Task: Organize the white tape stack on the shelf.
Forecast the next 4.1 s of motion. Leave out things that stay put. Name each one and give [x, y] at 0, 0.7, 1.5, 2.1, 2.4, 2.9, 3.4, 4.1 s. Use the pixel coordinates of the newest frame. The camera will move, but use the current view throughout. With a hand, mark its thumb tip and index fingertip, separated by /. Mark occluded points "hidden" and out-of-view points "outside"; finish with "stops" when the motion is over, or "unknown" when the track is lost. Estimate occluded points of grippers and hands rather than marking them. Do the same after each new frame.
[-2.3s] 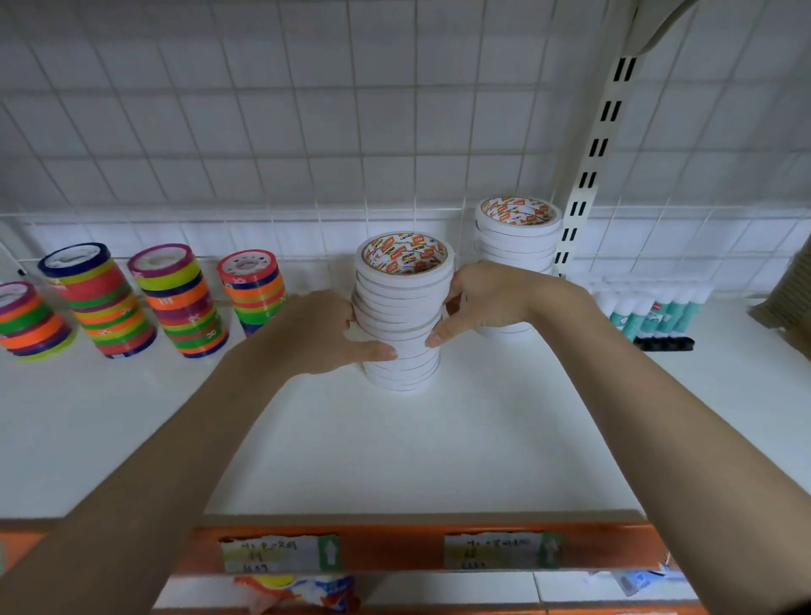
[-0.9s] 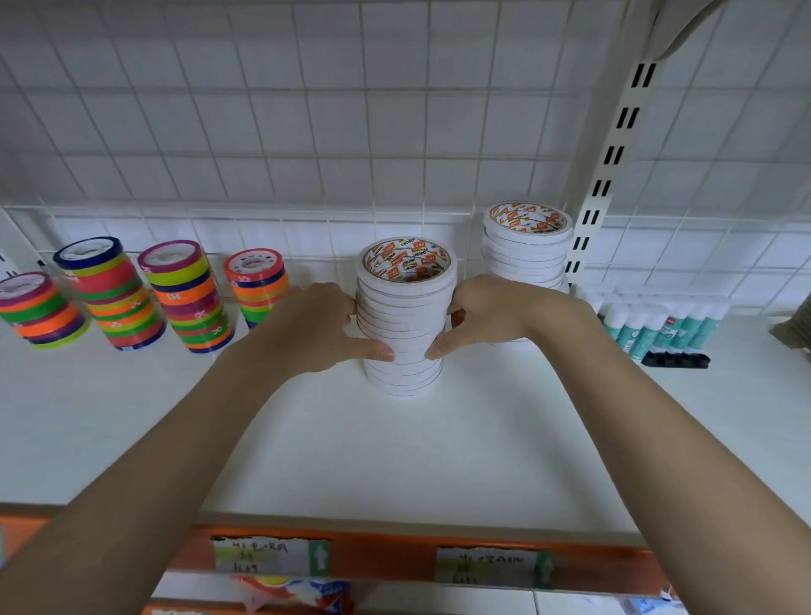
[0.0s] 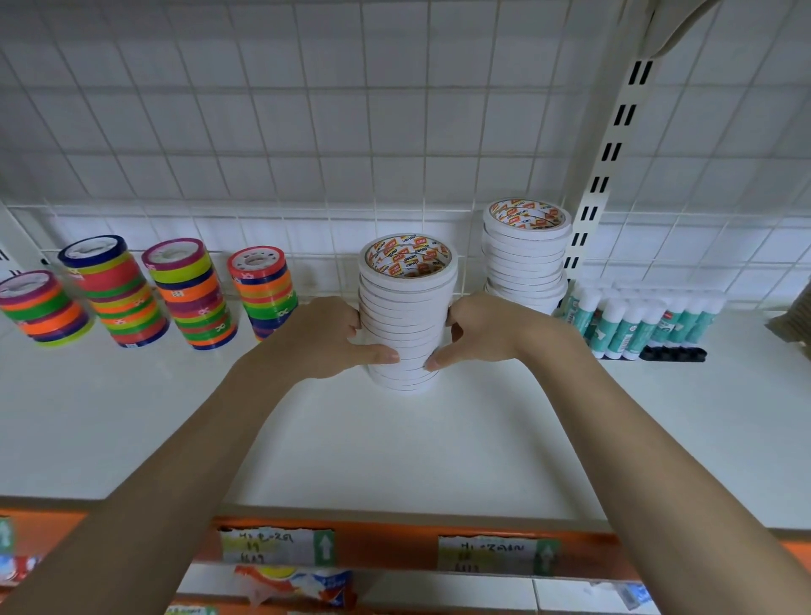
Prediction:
left hand: [398, 350]/[355, 342] [398, 359]/[363, 331] [406, 363]/[367, 322] [407, 366]/[369, 326] [406, 364]/[367, 331] [400, 384]/[366, 359] [405, 391]/[375, 359] [407, 393]/[382, 358]
right hand: [425, 360]/[435, 339] [419, 352]/[434, 341] [421, 368]/[432, 346] [420, 366]/[417, 332] [423, 364]/[428, 333] [429, 388]/[444, 377] [427, 387]/[450, 372] [421, 391]/[444, 372]

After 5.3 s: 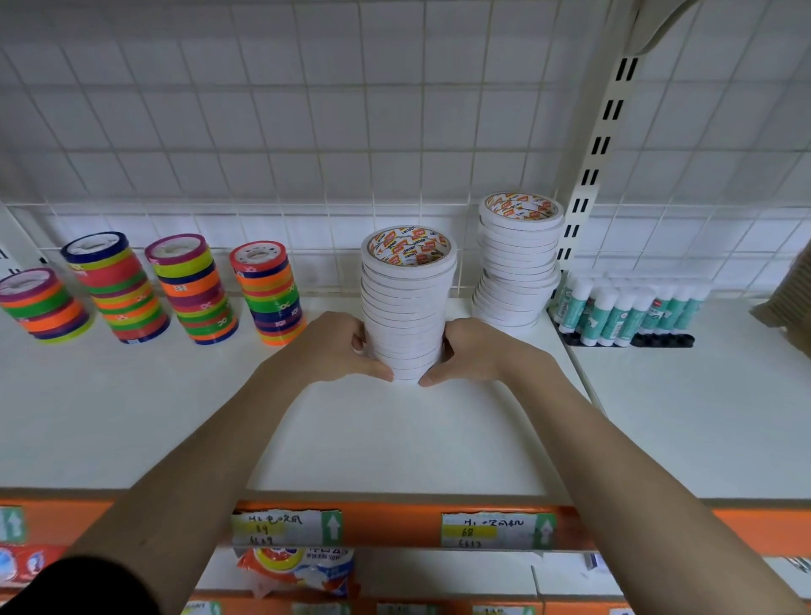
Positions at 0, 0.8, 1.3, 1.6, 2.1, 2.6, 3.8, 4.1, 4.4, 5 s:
left hand: [396, 374]/[371, 350] [399, 373]/[384, 351] [391, 363]/[364, 338] [393, 365]/[368, 339] [395, 364]/[376, 329] [393, 365]/[376, 329] [404, 339]/[375, 308] [396, 335]/[365, 305] [395, 331]/[367, 308] [395, 303]/[338, 294]
right hand: [421, 383]/[442, 365] [419, 382]/[441, 365] [429, 368]/[454, 352] [427, 369]/[447, 351] [419, 365]/[448, 351] [418, 368]/[423, 339] [415, 341]/[410, 308] [414, 342]/[403, 302] [416, 339]/[403, 302] [419, 300]/[439, 284]

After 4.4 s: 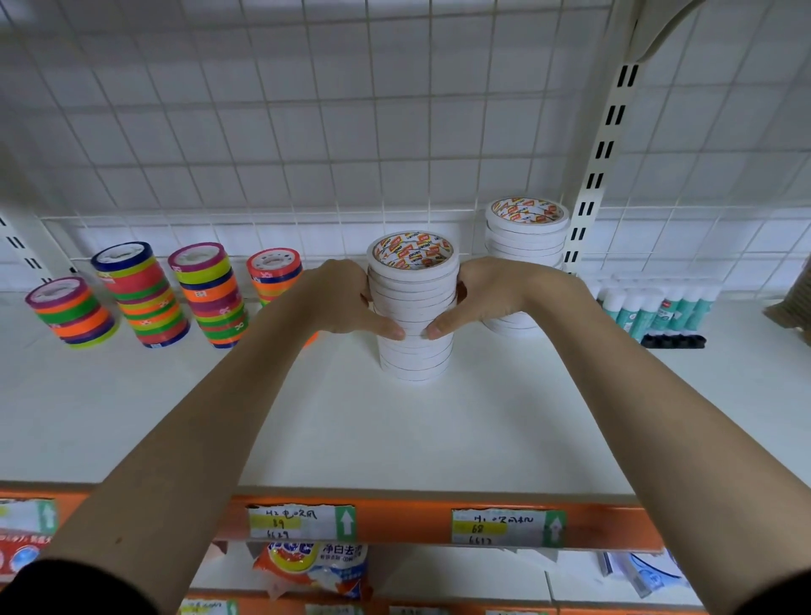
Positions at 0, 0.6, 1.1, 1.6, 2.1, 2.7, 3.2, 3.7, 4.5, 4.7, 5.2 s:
left hand: [405, 332]/[378, 311] [404, 306]/[350, 298] [412, 297]/[368, 283] [409, 290]/[375, 280] [414, 290]/[362, 284] [409, 296]/[358, 290] [402, 303]/[359, 298] [405, 297]/[378, 291] [402, 324]/[366, 311] [403, 332]/[376, 301] [405, 328]/[372, 306]
right hand: [425, 340]/[413, 305] [427, 302]/[447, 287] [426, 295]/[441, 278] [421, 290]/[439, 275] [422, 291]/[429, 277] [424, 295]/[434, 286] [428, 306]/[450, 300] [429, 320]/[442, 307] [429, 324]/[443, 317] [429, 324]/[442, 316] [427, 325]/[448, 317]

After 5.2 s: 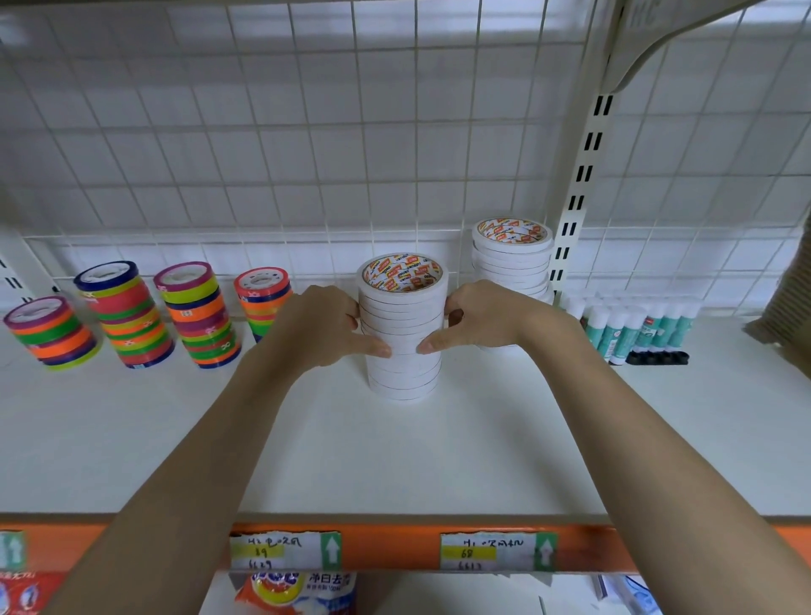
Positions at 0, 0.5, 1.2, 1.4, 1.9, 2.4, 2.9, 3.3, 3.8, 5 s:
left hand: [393, 347]/[360, 324] [382, 386]/[381, 348] [379, 403]/[382, 372] [368, 402]/[369, 372] [377, 351]/[356, 309] [383, 353]/[365, 326] [382, 327]/[342, 313] [384, 327]/[344, 319] [382, 354]/[358, 341] [377, 398]/[365, 372]
right hand: [415, 344]/[436, 335] [399, 402]/[428, 367] [432, 402]/[450, 383] [429, 404]/[434, 384] [419, 367]/[412, 324] [407, 367]/[403, 331] [408, 339]/[427, 315] [410, 335]/[435, 322] [406, 351]/[432, 339] [412, 406]/[436, 395]

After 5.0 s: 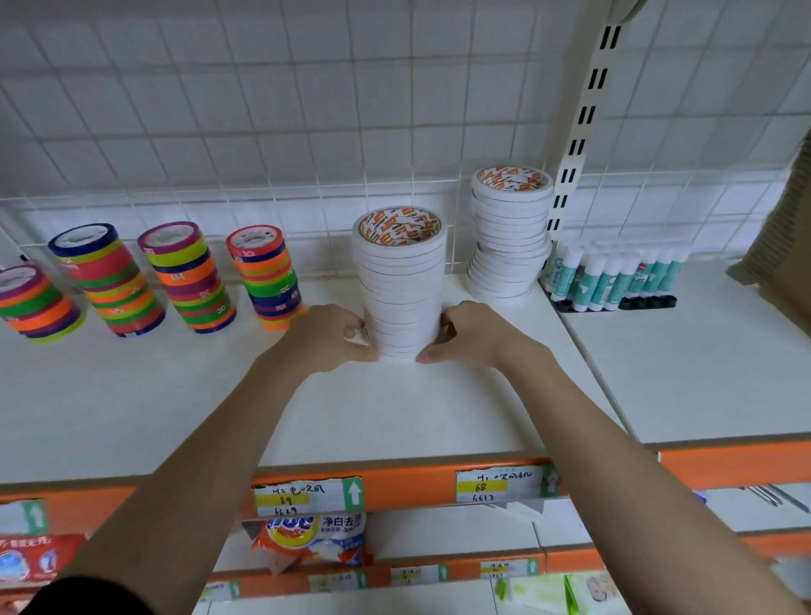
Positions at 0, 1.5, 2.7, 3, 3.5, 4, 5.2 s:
shorter stack of white tape rolls: [400, 284] [364, 263] [359, 259] stops
taller stack of white tape rolls: [508, 235] [508, 235] [508, 235] [508, 235] [508, 235] [512, 242] [506, 280]
left hand: [383, 353]/[367, 329] [362, 322]/[339, 310] [370, 320]/[341, 330] [460, 319]/[426, 313] [486, 305]/[452, 274] [485, 310]/[466, 306] [506, 353]/[456, 345]
right hand: [418, 359]/[441, 347] [378, 329]/[411, 320] [402, 320]/[428, 323] [497, 318]/[514, 322] [541, 304]/[537, 303] [531, 309]/[543, 319] [515, 362]/[554, 344]

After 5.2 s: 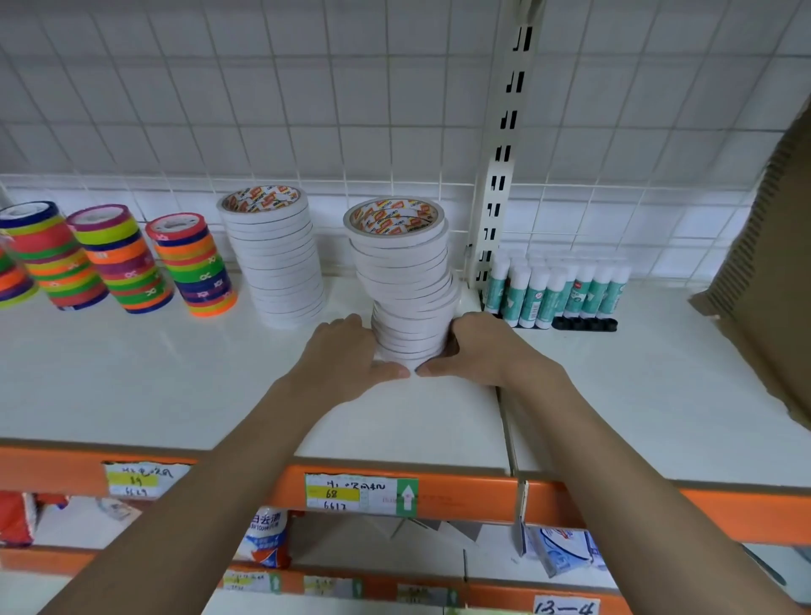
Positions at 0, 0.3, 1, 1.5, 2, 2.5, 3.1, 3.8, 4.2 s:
left hand: [410, 361]/[368, 348] [396, 360]/[363, 316] [367, 323]/[354, 306] [367, 327]/[352, 316] [359, 349]/[347, 338] [352, 347]/[352, 338] [354, 345]/[359, 340] [347, 339]/[348, 342] [364, 348]/[354, 359]
right hand: [416, 371]/[456, 356] [440, 362]/[455, 332] [481, 310]/[476, 308] [479, 313]/[477, 320] [477, 329]/[467, 328] [474, 340]/[467, 346] [471, 341]/[461, 355] [470, 339]/[467, 343] [466, 337]/[461, 343]

